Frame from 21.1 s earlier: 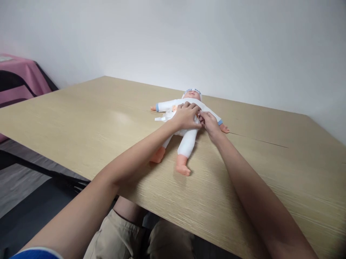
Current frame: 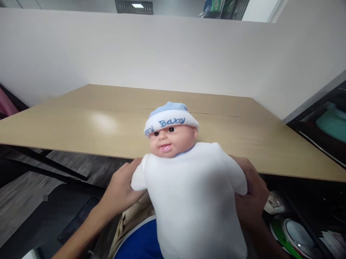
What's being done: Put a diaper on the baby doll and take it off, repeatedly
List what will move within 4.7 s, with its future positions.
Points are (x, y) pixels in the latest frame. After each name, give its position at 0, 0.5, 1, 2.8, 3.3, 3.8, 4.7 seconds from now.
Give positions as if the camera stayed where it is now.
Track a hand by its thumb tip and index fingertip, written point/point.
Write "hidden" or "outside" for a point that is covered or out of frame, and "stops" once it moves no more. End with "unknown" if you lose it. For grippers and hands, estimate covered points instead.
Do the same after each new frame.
baby doll in white outfit: (197, 219) (178, 162) (177, 143) (177, 116) (176, 112) stops
white diaper with orange print: (182, 176) (182, 176) (182, 176) (182, 176) (182, 176) (182, 176) (180, 197)
left hand: (146, 179)/(148, 164) (152, 144)/(152, 140) (148, 134)/(144, 133) (156, 112)/(153, 106) (152, 112)/(146, 101) (167, 184)/(168, 189) (171, 203)/(168, 178)
right hand: (222, 174)/(220, 160) (208, 148)/(207, 145) (201, 134)/(202, 133) unknown

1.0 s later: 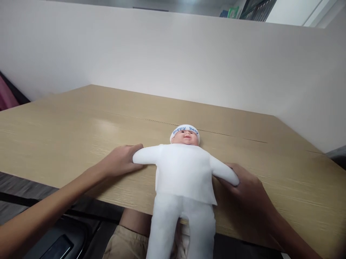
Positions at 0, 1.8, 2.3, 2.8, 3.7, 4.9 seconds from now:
baby doll in white outfit: (184, 185) (185, 134) (184, 130) (185, 139) stops
white diaper with orange print: (183, 241) (183, 241) (183, 241) (183, 241) outside (175, 232)
left hand: (144, 162)/(139, 158) (159, 125)/(157, 117) (154, 127)/(149, 112) outside outside (149, 187)/(165, 172)

